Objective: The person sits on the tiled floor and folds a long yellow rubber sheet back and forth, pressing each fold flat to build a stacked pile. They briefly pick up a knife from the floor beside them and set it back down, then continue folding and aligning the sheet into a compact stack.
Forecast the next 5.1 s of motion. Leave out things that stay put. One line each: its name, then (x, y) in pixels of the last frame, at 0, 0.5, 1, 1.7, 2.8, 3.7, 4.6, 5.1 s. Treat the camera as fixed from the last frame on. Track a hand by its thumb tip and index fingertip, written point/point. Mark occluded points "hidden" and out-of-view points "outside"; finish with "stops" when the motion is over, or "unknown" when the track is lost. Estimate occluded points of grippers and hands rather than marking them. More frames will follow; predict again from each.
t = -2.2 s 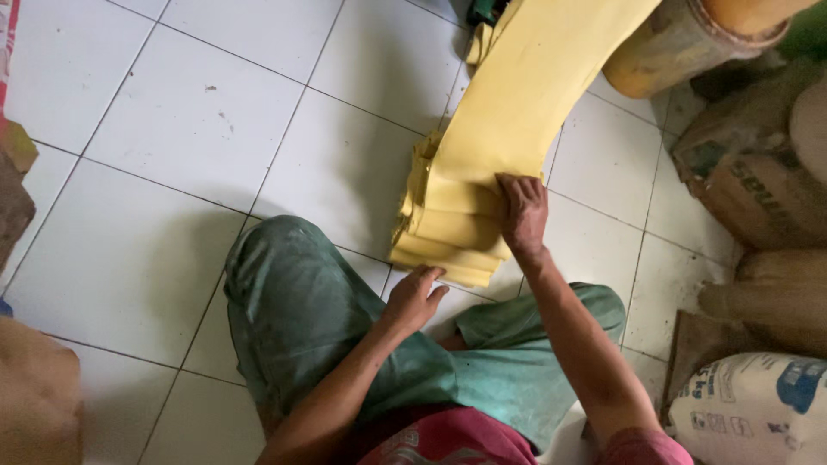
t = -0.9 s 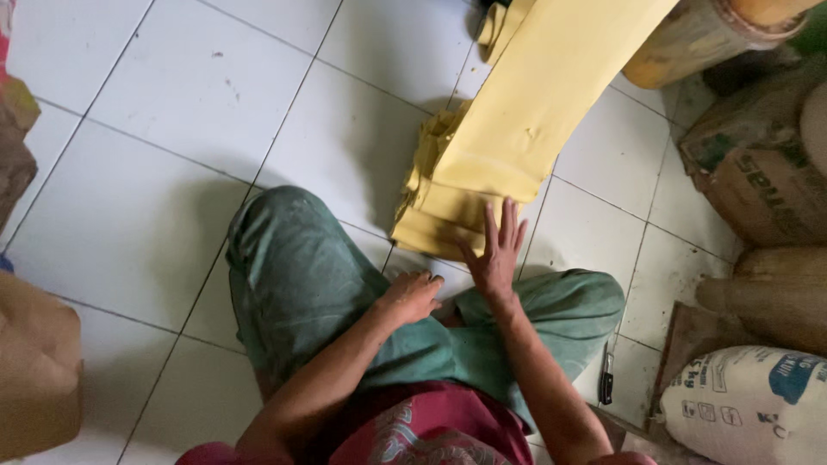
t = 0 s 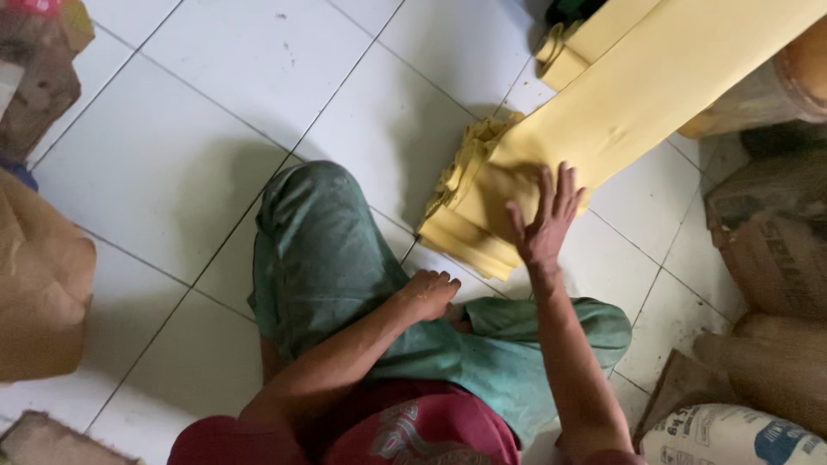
left hand: (449, 310)/(450, 290) (443, 312)/(448, 296) (445, 313)/(447, 294) (447, 315)/(447, 293) (446, 313)/(446, 293) (441, 317)/(441, 296) (440, 333)/(442, 302) (439, 328)/(441, 298)
right hand: (507, 202)/(541, 169) (474, 231)/(494, 198) (472, 228)/(493, 197) (472, 230)/(493, 199) (472, 229)/(492, 199) (523, 180)/(546, 157) (535, 148)/(539, 145) (541, 133)/(550, 135)

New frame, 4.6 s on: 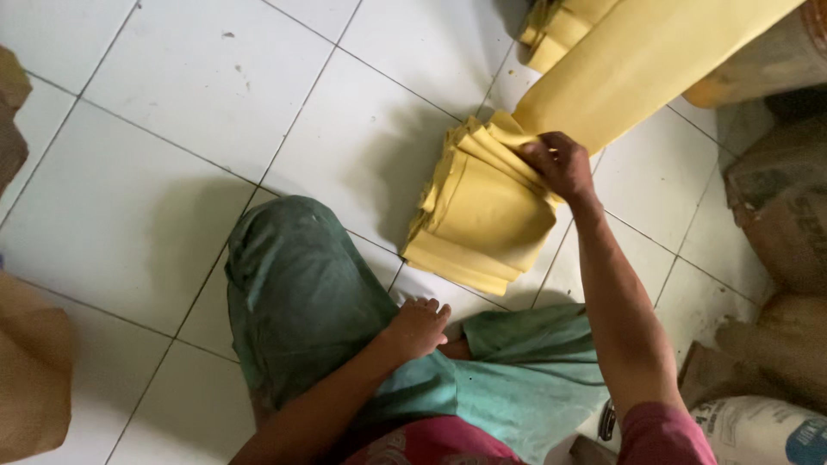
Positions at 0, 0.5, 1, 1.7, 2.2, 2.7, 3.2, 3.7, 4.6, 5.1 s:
long yellow rubber sheet: (536, 142) (540, 134) (566, 175) (550, 159) (538, 146) (518, 142) stops
left hand: (444, 343)/(445, 311) (443, 338)/(443, 307) (442, 333)/(441, 307) (436, 317)/(438, 294) (436, 315)/(438, 289) (435, 321)/(438, 293) stops
right hand: (528, 143)/(533, 138) (534, 125)/(545, 125) (532, 259)/(534, 243) (456, 238)/(491, 202) (533, 231)/(560, 213) (540, 230)/(528, 228) stops

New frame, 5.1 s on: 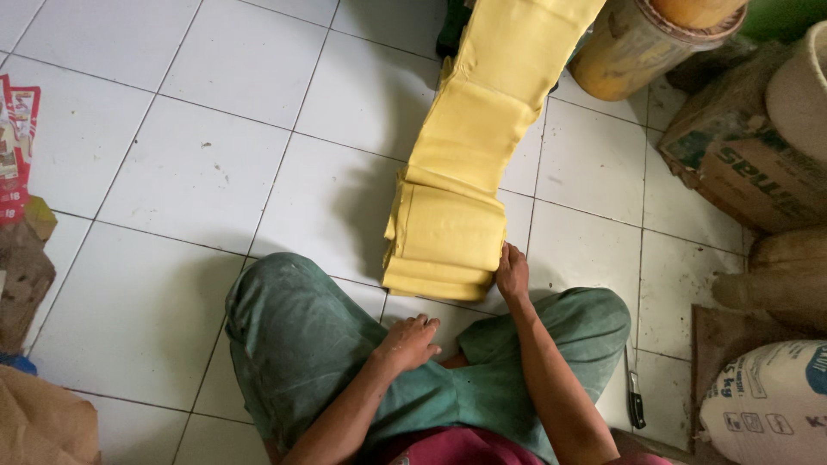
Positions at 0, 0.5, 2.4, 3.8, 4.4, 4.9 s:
black-handled knife: (634, 386) (634, 386) (690, 250) hidden hidden (748, 37)
right hand: (504, 240)/(498, 244) (503, 240)/(498, 245) (678, 247)/(665, 272) outside unknown

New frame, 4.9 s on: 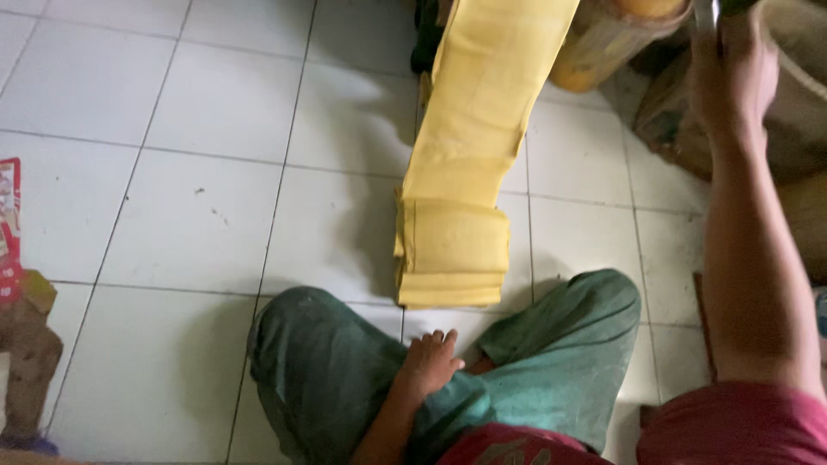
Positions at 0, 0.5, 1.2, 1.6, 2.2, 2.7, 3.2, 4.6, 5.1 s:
long yellow rubber sheet: (463, 174) (463, 174) (463, 174) (475, 200) (485, 203) (468, 207) (493, 194) (459, 201) (464, 174)
black-handled knife: (707, 23) (651, 340) (654, 333) stops
left hand: (460, 363)/(451, 334) (444, 366)/(440, 339) (443, 312)/(442, 302) (458, 228)/(444, 202) (441, 307)/(440, 298) (436, 337)/(436, 326) (439, 341)/(438, 329) (438, 334)/(434, 321) (435, 308)/(438, 309)
right hand: (713, 42)/(713, 50) (640, 338)/(646, 351) (528, 271)/(526, 273) (493, 227)/(489, 215) (478, 220)/(477, 219) (485, 211)/(481, 212) (475, 243)/(477, 233) (482, 225)/(475, 221) (493, 217)/(480, 217)

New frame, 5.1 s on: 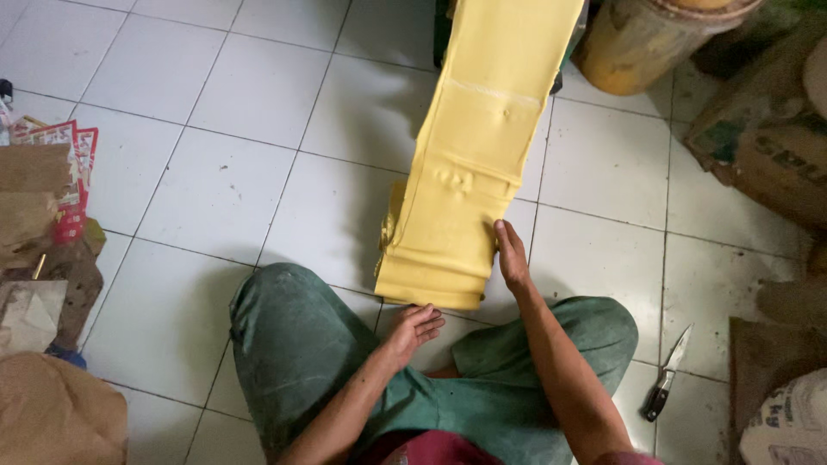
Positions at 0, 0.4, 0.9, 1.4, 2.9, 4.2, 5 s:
long yellow rubber sheet: (465, 174) (466, 175) (462, 202) (458, 207) (451, 214) (458, 220) (465, 218)
left hand: (429, 306)/(435, 308) (419, 292)/(426, 294) (413, 295)/(412, 297) (413, 303)/(413, 294) (402, 263)/(394, 245) (413, 275)/(396, 263) (408, 248)/(396, 246)
right hand: (498, 222)/(491, 220) (507, 221)/(496, 216) (495, 237)/(502, 215) (495, 227)/(533, 201) (460, 271)/(487, 254) (503, 270)/(502, 270) (488, 237)/(484, 245)

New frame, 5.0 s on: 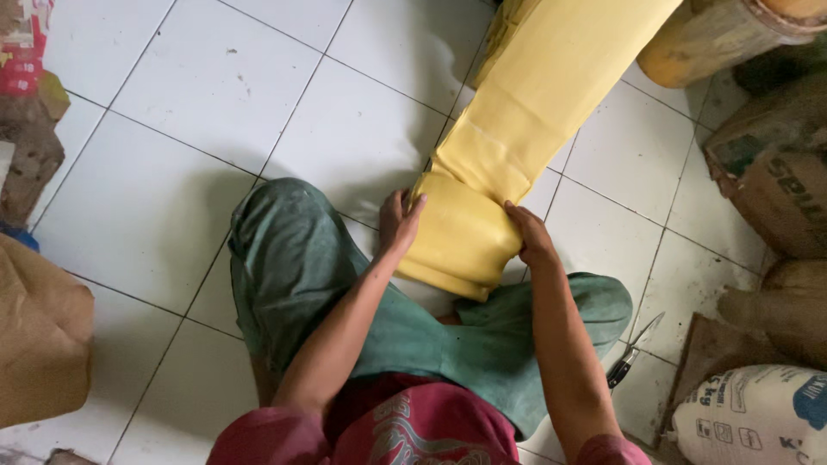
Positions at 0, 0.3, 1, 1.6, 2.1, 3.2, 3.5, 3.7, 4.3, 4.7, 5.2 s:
long yellow rubber sheet: (488, 174) (493, 180) (497, 184) (492, 182) (508, 168) (486, 187) (493, 184) (499, 182) (508, 165) (499, 182) (480, 203)
left hand: (427, 192)/(412, 188) (437, 177)/(423, 179) (437, 200)/(433, 174) (433, 163)/(424, 144) (460, 108)/(462, 77) (424, 275)/(435, 263) (449, 232)/(456, 217) (474, 231)/(478, 206) (442, 252)/(453, 221) (428, 245)/(450, 231) (427, 288)/(436, 254)
right hand: (507, 198)/(498, 206) (506, 196)/(501, 195) (518, 224)/(515, 222) (475, 207)/(490, 196) (464, 251)/(486, 225) (462, 223)/(483, 206) (451, 257)/(465, 232) (451, 272)/(462, 245) (472, 257)/(483, 230) (453, 299)/(453, 272) (452, 300)/(454, 279)

